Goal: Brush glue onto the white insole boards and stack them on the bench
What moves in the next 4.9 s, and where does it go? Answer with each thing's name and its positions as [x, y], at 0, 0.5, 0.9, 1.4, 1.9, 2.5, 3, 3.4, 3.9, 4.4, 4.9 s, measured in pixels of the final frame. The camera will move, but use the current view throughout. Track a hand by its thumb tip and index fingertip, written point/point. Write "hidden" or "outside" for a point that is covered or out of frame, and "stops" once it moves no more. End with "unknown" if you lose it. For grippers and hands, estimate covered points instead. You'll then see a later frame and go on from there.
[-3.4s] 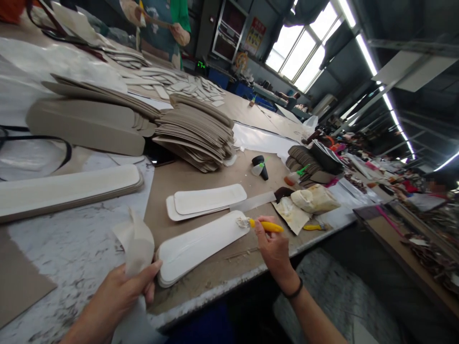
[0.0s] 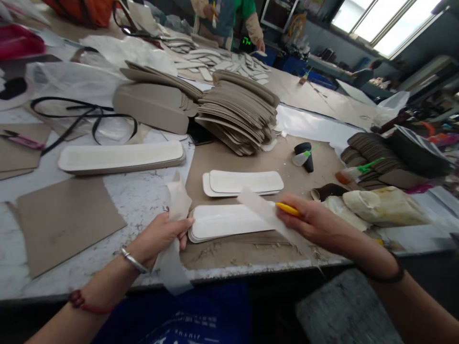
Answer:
yellow-handled glue brush: [295, 212] [237, 208] [236, 208] [232, 210] [230, 212] [264, 216] [277, 207] [272, 207] [271, 207] [290, 214] [294, 216]
bunch of translucent white strips: [175, 234] [171, 235] [172, 235] [174, 239] [177, 238] [175, 235] [178, 225] [179, 222] [180, 223] [169, 226] [149, 241]
white insole board: [237, 220] [237, 220] [237, 220] [237, 220] [237, 220] [237, 220] [237, 220] [237, 220] [237, 220] [230, 224] [220, 225]
translucent white strip: [273, 216] [247, 230] [246, 228] [242, 229] [238, 227] [233, 218] [232, 220] [229, 221] [229, 223] [228, 222] [220, 222]
left hand: [201, 220]/[184, 242] [195, 223]/[181, 239] [192, 223]/[180, 237] [195, 222]/[183, 236] [200, 220]/[189, 229] [198, 222]/[183, 245] [198, 223]/[185, 251] [201, 224]/[182, 252] [201, 226]/[182, 252] [191, 224]/[176, 242] [177, 226]/[169, 232]
right hand: [281, 214]/[284, 220] [226, 216]/[233, 222] [226, 215]/[230, 221] [223, 219]/[228, 224] [222, 220]/[225, 222] [254, 224]/[258, 226] [272, 208]/[274, 208] [272, 208]/[271, 209] [273, 207]/[272, 208] [283, 211]/[284, 218] [274, 209]/[279, 217]

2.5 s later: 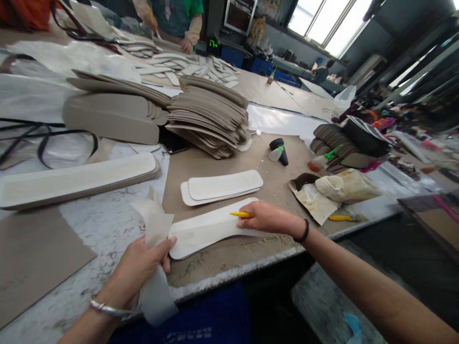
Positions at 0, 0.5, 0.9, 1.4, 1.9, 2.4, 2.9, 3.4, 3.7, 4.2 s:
yellow-handled glue brush: [247, 215] [259, 204] [255, 204] [254, 205] [271, 208] [273, 210] [271, 215] [271, 219] [274, 219] [275, 213]
bunch of translucent white strips: [156, 254] [158, 242] [158, 239] [160, 240] [147, 246] [123, 269] [127, 266] [137, 259] [138, 259] [142, 257]
white insole board: [214, 227] [214, 227] [214, 227] [214, 227] [214, 230] [202, 234] [206, 243] [208, 243] [209, 242] [212, 234]
translucent white strip: [217, 223] [218, 224] [215, 226] [215, 228] [213, 227] [203, 231] [206, 240] [208, 240] [209, 239] [212, 232]
left hand: [180, 235]/[166, 263] [181, 236]/[169, 269] [184, 236]/[167, 270] [184, 238]/[167, 270] [173, 239]/[159, 261] [155, 246]/[148, 253] [154, 245]/[159, 232] [167, 242]/[166, 232] [168, 240]/[164, 228] [167, 233]/[169, 224]
right hand: [239, 225]/[243, 226] [255, 205]/[256, 205] [254, 205]/[254, 206] [255, 205]/[254, 205] [265, 207]/[267, 213] [254, 207]/[261, 213] [252, 217]/[257, 220] [252, 225]/[249, 222] [255, 223]/[251, 220] [258, 215]/[259, 216]

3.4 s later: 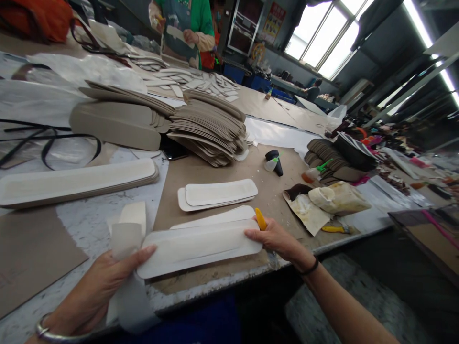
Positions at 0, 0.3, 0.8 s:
white insole board: [201, 248] [202, 248] [205, 239]
right hand: [244, 232]/[243, 229] [248, 230]/[244, 228] [251, 222]/[252, 224]

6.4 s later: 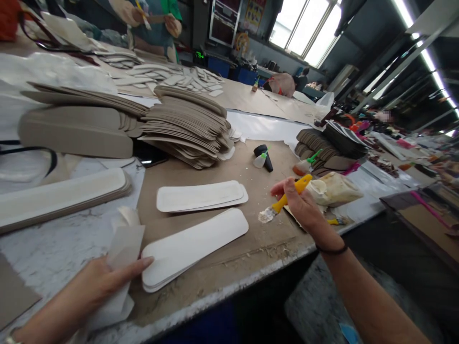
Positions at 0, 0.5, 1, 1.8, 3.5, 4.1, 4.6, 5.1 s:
yellow-handled glue brush: [285, 199] [214, 243] [201, 251] [223, 244] [179, 255] [157, 258] [216, 247] [170, 243]
bunch of translucent white strips: hidden [122, 276] [121, 274] [118, 271] [48, 327] [64, 321] [75, 318] [101, 276]
translucent white strip: hidden hidden hidden hidden hidden [114, 290] [178, 288] [189, 258]
right hand: [287, 179]/[272, 194] [209, 237]/[211, 236] [189, 247]/[194, 247] [216, 243]/[214, 234] [158, 246]/[162, 261] [133, 257]/[152, 276] [185, 242]/[197, 243] [159, 262]/[173, 258]

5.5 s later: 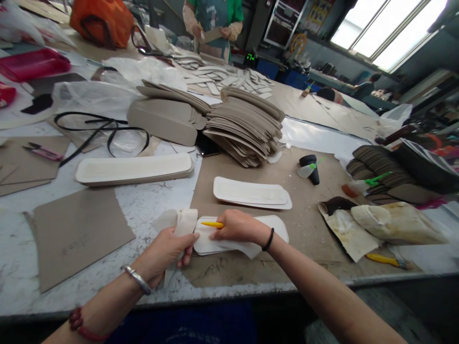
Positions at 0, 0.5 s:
yellow-handled glue brush: [219, 226] [246, 228]
right hand: [211, 239]/[218, 235] [238, 239]/[242, 237]

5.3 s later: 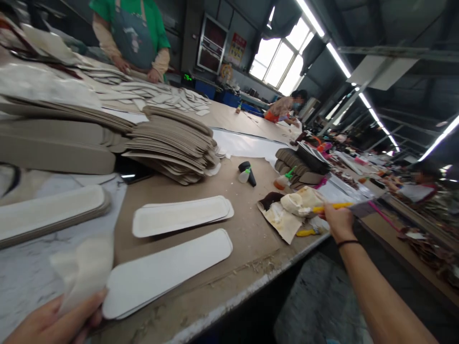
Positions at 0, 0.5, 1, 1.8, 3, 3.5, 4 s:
yellow-handled glue brush: hidden [170, 272] [159, 282] [224, 260] hidden hidden [206, 257]
bunch of translucent white strips: hidden [73, 296] [75, 293] hidden hidden hidden [26, 340]

